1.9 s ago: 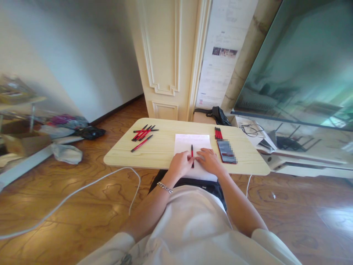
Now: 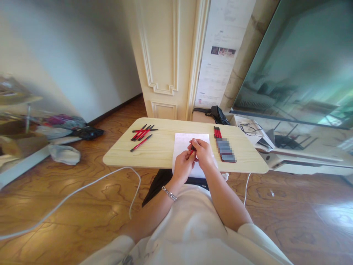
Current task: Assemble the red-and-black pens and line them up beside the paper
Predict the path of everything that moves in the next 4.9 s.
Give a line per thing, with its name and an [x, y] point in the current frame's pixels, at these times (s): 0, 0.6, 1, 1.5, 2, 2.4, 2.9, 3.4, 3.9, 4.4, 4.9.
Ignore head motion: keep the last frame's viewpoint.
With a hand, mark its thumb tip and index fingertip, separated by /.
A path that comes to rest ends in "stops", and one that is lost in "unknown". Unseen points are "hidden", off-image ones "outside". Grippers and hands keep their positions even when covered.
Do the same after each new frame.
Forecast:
red pen barrel with black clicker: [192, 158] [192, 167] [193, 167] [192, 168] stops
black pen grip tip: [192, 146] [194, 147] [194, 145] [194, 148] [194, 146] [196, 146] [197, 136] [188, 145] stops
right hand: [193, 139]/[190, 143] [194, 143]/[193, 144] [195, 142]/[193, 143] [196, 143]/[194, 144] [195, 143]/[193, 145] [196, 144]/[193, 143] [196, 133]/[196, 133] [189, 142]/[190, 145] [194, 136]/[193, 140] [194, 146]/[194, 148] [193, 147]/[191, 149]

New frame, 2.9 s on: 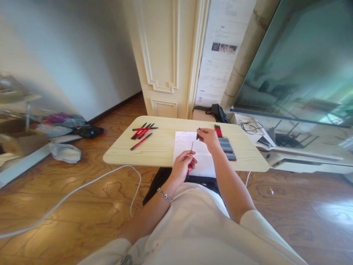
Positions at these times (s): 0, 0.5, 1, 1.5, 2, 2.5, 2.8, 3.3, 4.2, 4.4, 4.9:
black pen grip tip: [198, 135] [188, 144] stops
thin pen refill: [192, 147] [189, 148] [192, 147] [191, 148] [194, 145] [199, 144] stops
left hand: [195, 155]/[195, 154] [192, 154]/[193, 153] [194, 155]/[194, 154] [194, 154]/[193, 154] [196, 155]/[196, 155] [196, 156]/[196, 156] [196, 155]/[195, 154] [195, 149]/[192, 146] [197, 151]/[194, 146] [195, 150]/[195, 150] [192, 146]/[191, 147]
right hand: [196, 131]/[197, 132] [189, 140]/[190, 144] [195, 135]/[193, 138] [195, 145]/[194, 147] [193, 145]/[192, 148] [198, 144]/[200, 147] [198, 143]/[198, 144] [193, 150]/[190, 152] [198, 142]/[198, 142] [201, 142]/[200, 143] [203, 142]/[201, 143]

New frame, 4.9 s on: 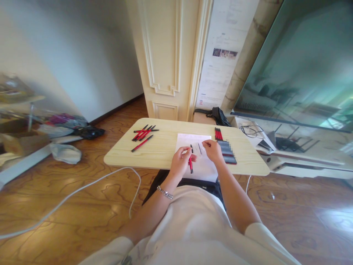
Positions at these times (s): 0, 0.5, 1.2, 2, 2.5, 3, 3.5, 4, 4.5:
red pen barrel with black clicker: [191, 164] [192, 159] [202, 146] [200, 147] [206, 148] [208, 147] [207, 148] [207, 149] [203, 144]
left hand: [193, 148]/[192, 149] [192, 147]/[190, 146] [198, 157]/[198, 153] [198, 156]/[198, 153] [199, 156]/[198, 153] [198, 156]/[198, 153] [198, 156]/[198, 153] [196, 157]/[196, 154] [198, 154]/[197, 151]
right hand: [203, 144]/[202, 145] [192, 161]/[193, 158] [203, 150]/[201, 149] [202, 149]/[203, 149] [206, 150]/[207, 150] [209, 147]/[209, 147] [207, 149]/[207, 151] [207, 144]/[209, 146] [203, 140]/[203, 145]

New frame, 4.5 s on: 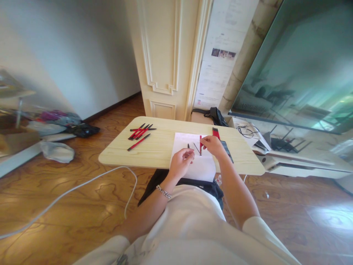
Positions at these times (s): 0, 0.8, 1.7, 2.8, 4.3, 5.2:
red pen barrel with black clicker: [201, 144] [188, 149] [192, 152] [187, 150] stops
thin pen refill: [196, 148] [196, 148] [196, 148] [195, 146] [193, 142] [190, 141]
right hand: [200, 141]/[201, 145] [201, 144]/[200, 144] [196, 142]/[195, 141] [196, 147]/[198, 148] [192, 146]/[191, 147] [194, 146]/[196, 147]

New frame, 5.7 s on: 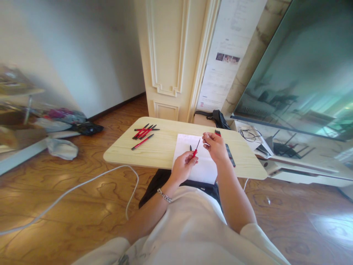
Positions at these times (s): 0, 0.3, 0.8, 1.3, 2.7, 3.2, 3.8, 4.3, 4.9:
red pen barrel with black clicker: [194, 155] [195, 154] [195, 155] [190, 152] [193, 155] [193, 158] [193, 163] [192, 167] [194, 167]
black pen grip tip: [191, 148] [191, 148] [191, 148] hidden [203, 135] [197, 145] [197, 145] [198, 148] [200, 152]
left hand: [198, 158]/[198, 154] [199, 159]/[199, 155] [199, 159]/[199, 155] [195, 156]/[194, 152] [196, 157]/[197, 155] [196, 157]/[198, 158] [199, 160]/[196, 160] [199, 158]/[200, 160] [201, 161]/[200, 163]
right hand: [205, 136]/[203, 136] [205, 134]/[203, 134] [203, 136]/[201, 136] [196, 145]/[194, 145] [204, 133]/[204, 131] [198, 145]/[197, 143] [196, 147]/[198, 146] [201, 144]/[195, 145] [199, 147]/[199, 149]

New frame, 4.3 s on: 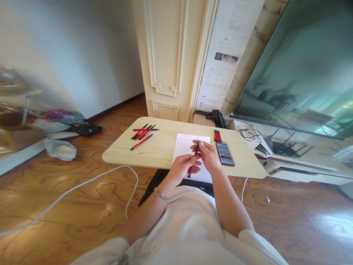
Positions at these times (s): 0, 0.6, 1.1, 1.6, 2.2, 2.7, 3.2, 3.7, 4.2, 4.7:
red pen barrel with black clicker: [191, 166] [193, 167] [194, 168] [194, 168] [194, 169] [193, 163] [199, 150] [219, 152] [220, 152] [223, 150]
black pen grip tip: [197, 148] [199, 151] [199, 153] [199, 155] [197, 155] [194, 148] [185, 154] [208, 162] [210, 161] [215, 153]
left hand: [198, 157]/[199, 159] [200, 161]/[200, 162] [201, 162]/[199, 164] [201, 163]/[199, 165] [200, 164]/[198, 165] [196, 158]/[195, 158] [197, 155]/[196, 152] [195, 158]/[193, 155] [197, 159]/[195, 157] [203, 166]/[202, 164]
right hand: [199, 144]/[194, 145] [198, 146]/[198, 148] [198, 147]/[200, 151] [197, 148]/[199, 152] [198, 149]/[195, 151] [198, 149]/[194, 149] [211, 145]/[208, 146] [227, 141]/[221, 147] [231, 140]/[224, 146] [234, 139]/[225, 146]

